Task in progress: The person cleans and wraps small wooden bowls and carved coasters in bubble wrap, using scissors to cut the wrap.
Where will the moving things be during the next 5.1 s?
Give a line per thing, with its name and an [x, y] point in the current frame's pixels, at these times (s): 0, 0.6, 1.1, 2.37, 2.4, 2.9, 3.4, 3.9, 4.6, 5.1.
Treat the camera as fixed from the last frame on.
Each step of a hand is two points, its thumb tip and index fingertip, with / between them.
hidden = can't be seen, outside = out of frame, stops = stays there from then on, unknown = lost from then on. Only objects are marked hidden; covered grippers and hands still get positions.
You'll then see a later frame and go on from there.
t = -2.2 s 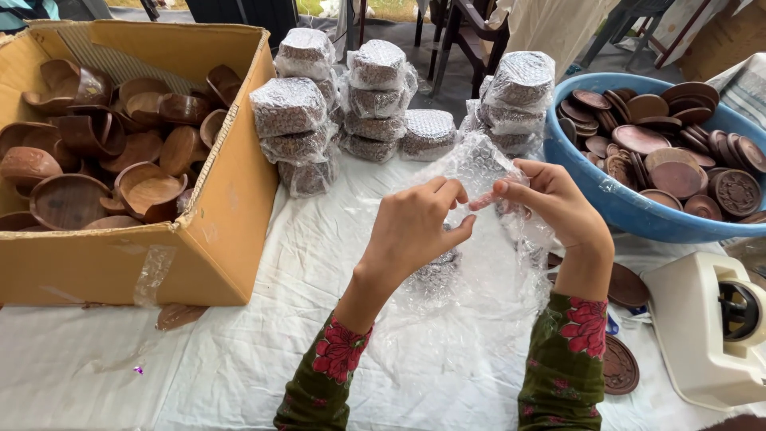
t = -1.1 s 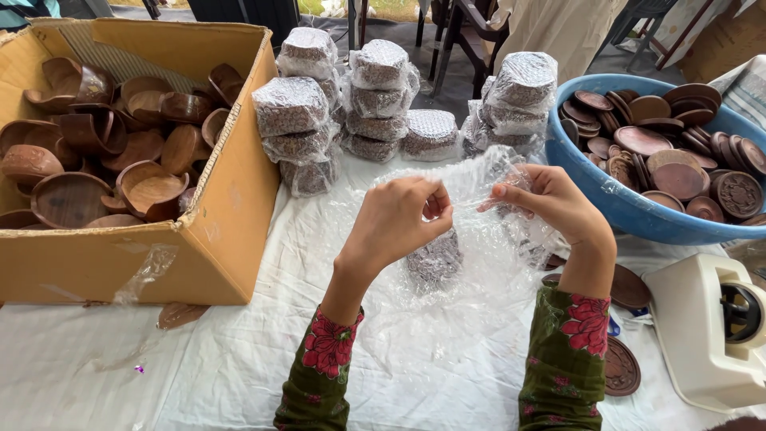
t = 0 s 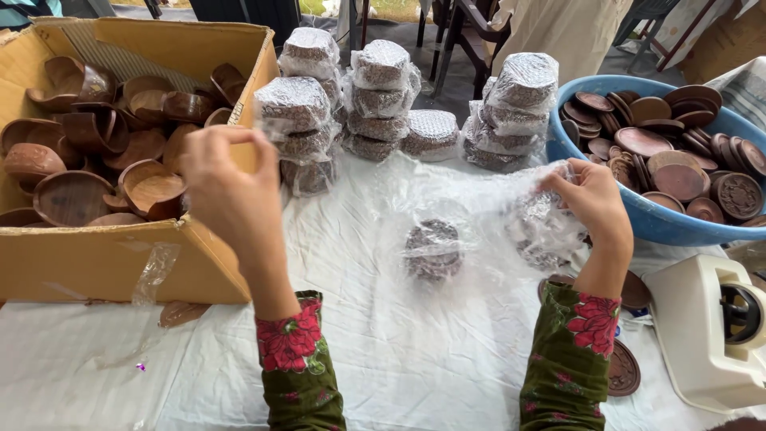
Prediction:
clear bubble wrap sheet: [473, 227] [478, 246] [480, 263] [478, 248] [484, 249] [476, 272] [457, 302] [485, 286] [436, 293] [447, 294]
strip of clear tape: hidden [139, 125] [214, 135] stops
left hand: [257, 137]/[251, 150] [141, 143]/[118, 145] [233, 164]/[185, 132] [412, 143]/[411, 154] [411, 141]/[410, 153] [372, 197]/[352, 160] [480, 203]/[467, 199] [453, 190]/[442, 188] [472, 186]/[455, 175] [457, 169]/[447, 168]
right hand: [545, 177]/[544, 183] [539, 176]/[541, 188] [538, 177]/[536, 182] [548, 162]/[552, 152] [549, 164]/[551, 153] [536, 191]/[542, 147] [484, 196]/[484, 165] [492, 192]/[500, 178] [483, 183]/[480, 170] [486, 186]/[482, 174]

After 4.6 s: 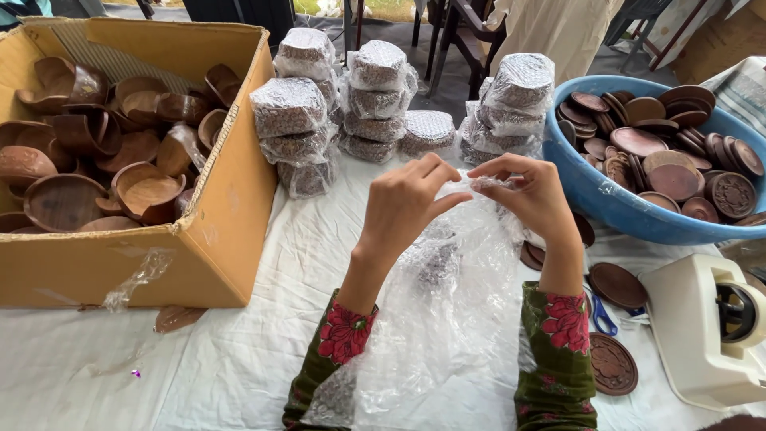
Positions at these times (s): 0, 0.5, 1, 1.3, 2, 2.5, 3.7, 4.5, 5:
clear bubble wrap sheet: [431, 299] [443, 300] [448, 289] [448, 278] [465, 297] [453, 303] [439, 284] [469, 251] [467, 269]
left hand: [466, 191]/[449, 179] [450, 174]/[441, 172] [466, 199]/[448, 197] [458, 193]/[442, 185] [462, 189]/[453, 188] [465, 187]/[457, 182] [453, 233]/[450, 226] [393, 187]/[387, 175] [214, 195]/[189, 172]
right hand: [477, 186]/[473, 174] [480, 190]/[475, 178] [486, 193]/[477, 184] [486, 193]/[477, 182] [478, 197]/[471, 188] [484, 196]/[475, 184] [499, 184]/[500, 173] [542, 157]/[546, 147] [543, 159]/[547, 148]

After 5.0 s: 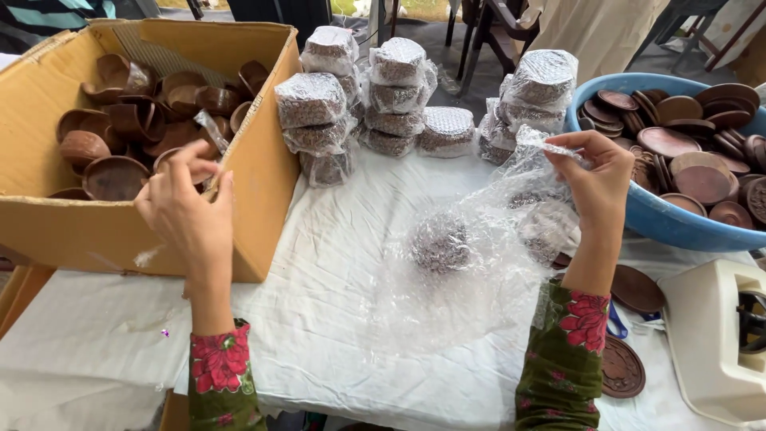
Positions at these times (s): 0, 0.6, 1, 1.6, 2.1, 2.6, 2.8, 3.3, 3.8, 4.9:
clear bubble wrap sheet: [467, 257] [484, 233] [488, 242] [491, 241] [485, 269] [459, 250] [455, 254] [455, 249] [469, 187] [528, 246]
left hand: [232, 175]/[210, 153] outside/[484, 415] outside/[471, 419] [480, 182]/[493, 158] [506, 221]/[507, 204] [424, 149]/[414, 153] [415, 143]/[405, 148] [368, 114]/[358, 114] [469, 225]/[452, 218] [440, 170]/[454, 152]
right hand: [547, 150]/[551, 139] [563, 147]/[569, 137] [563, 151]/[568, 141] [547, 163]/[551, 149] [547, 137]/[542, 142] [521, 181]/[524, 168] [525, 177]/[525, 167] [535, 167]/[530, 152] [545, 146]/[545, 126] [461, 195]/[498, 99]

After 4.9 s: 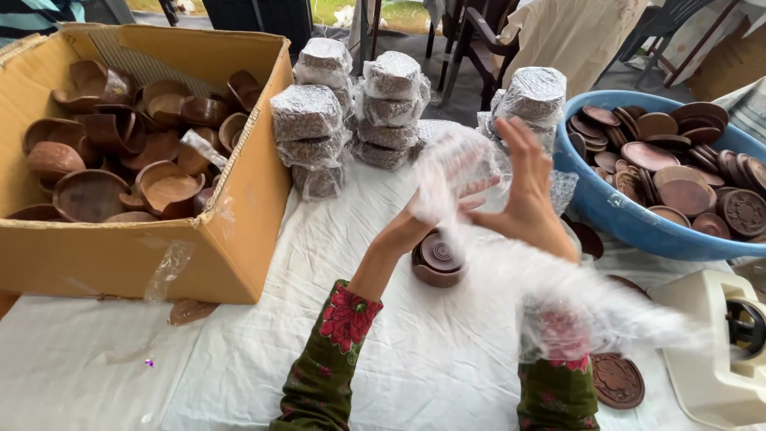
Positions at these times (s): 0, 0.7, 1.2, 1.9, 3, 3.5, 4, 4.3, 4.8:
clear bubble wrap sheet: [527, 263] [421, 249] [455, 240] [446, 275] [393, 268] [387, 281] [400, 263] [408, 272] [408, 272]
round wooden holder with coasters: [439, 257] [439, 257] [439, 257] [439, 257] [440, 265] [468, 260] [481, 251] [449, 264] [426, 246]
left hand: [435, 188]/[445, 170] [431, 196]/[411, 133] [397, 197]/[375, 112] [357, 216]/[354, 185] [429, 228]/[398, 188] [431, 233]/[403, 194] [472, 262]/[462, 222] [417, 217]/[425, 210] [429, 242]/[429, 229]
right hand: [460, 214]/[503, 121] [466, 245]/[473, 200] [548, 222]/[560, 184] [466, 231]/[466, 207] [465, 279]/[448, 249] [464, 283]/[453, 237] [483, 287]/[475, 211] [451, 293]/[436, 230] [437, 282]/[414, 212]

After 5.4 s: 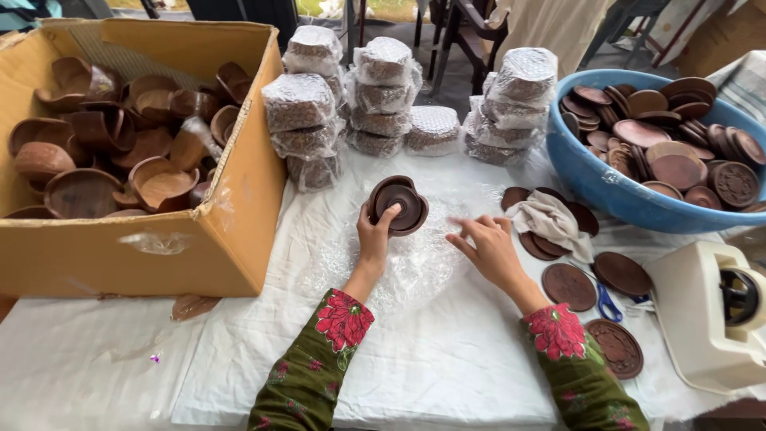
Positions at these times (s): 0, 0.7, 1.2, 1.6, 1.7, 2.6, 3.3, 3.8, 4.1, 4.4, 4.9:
clear bubble wrap sheet: [407, 251] [407, 251] [414, 251] [414, 259] [410, 261] [421, 269] [421, 269] [421, 269] [421, 269] [426, 264] [426, 270]
round wooden holder with coasters: [397, 207] [413, 231] [421, 233] [421, 236] [423, 235] [436, 246] stops
left hand: [396, 205]/[384, 196] [412, 236]/[430, 225] [422, 241]/[444, 227] [424, 241]/[421, 219] [418, 232]/[414, 211] [425, 275]/[411, 218] [409, 247]/[393, 198] [394, 219]/[366, 177] [399, 223]/[401, 203] [425, 246]/[432, 210] [421, 257]/[420, 254]
right hand: [448, 240]/[450, 220] [450, 255]/[453, 249] [461, 247]/[468, 246] [456, 253]/[461, 245] [455, 257]/[460, 244] [458, 251]/[459, 225] [461, 239]/[470, 205] [476, 226]/[501, 190] [482, 247]/[471, 216] [479, 257]/[473, 251] [432, 277]/[431, 233]

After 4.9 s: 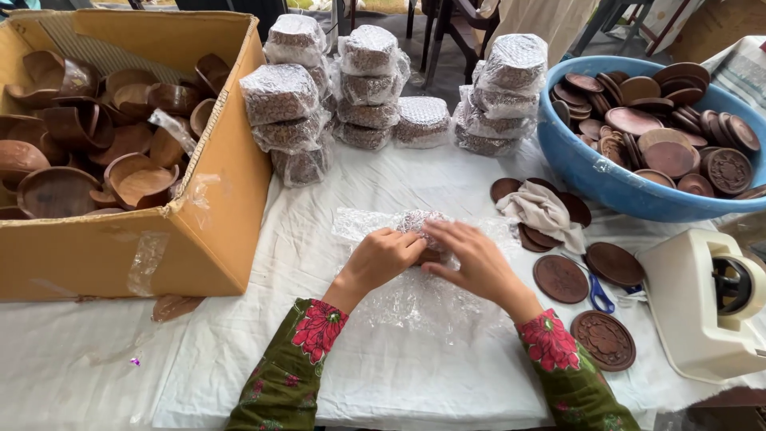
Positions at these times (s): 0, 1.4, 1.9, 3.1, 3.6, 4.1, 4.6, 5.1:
clear bubble wrap sheet: [419, 263] [433, 251] [423, 246] [431, 248] [423, 252] [427, 253] [437, 246] [450, 243]
round wooden holder with coasters: [424, 241] [433, 251] [424, 247] [432, 249] [423, 254] [435, 248] stops
left hand: [413, 250]/[413, 247] [438, 227]/[433, 225] [421, 211]/[415, 208] [421, 225]/[414, 211] [420, 224]/[411, 207] [371, 260]/[377, 232] [430, 270]/[413, 215] [403, 278]/[376, 213]
right hand: [424, 270]/[423, 226] [466, 263]/[439, 241] [478, 260]/[460, 239] [504, 214]/[509, 194] [427, 259]/[426, 217] [427, 260]/[428, 218] [431, 261]/[432, 219] [437, 254]/[433, 217]

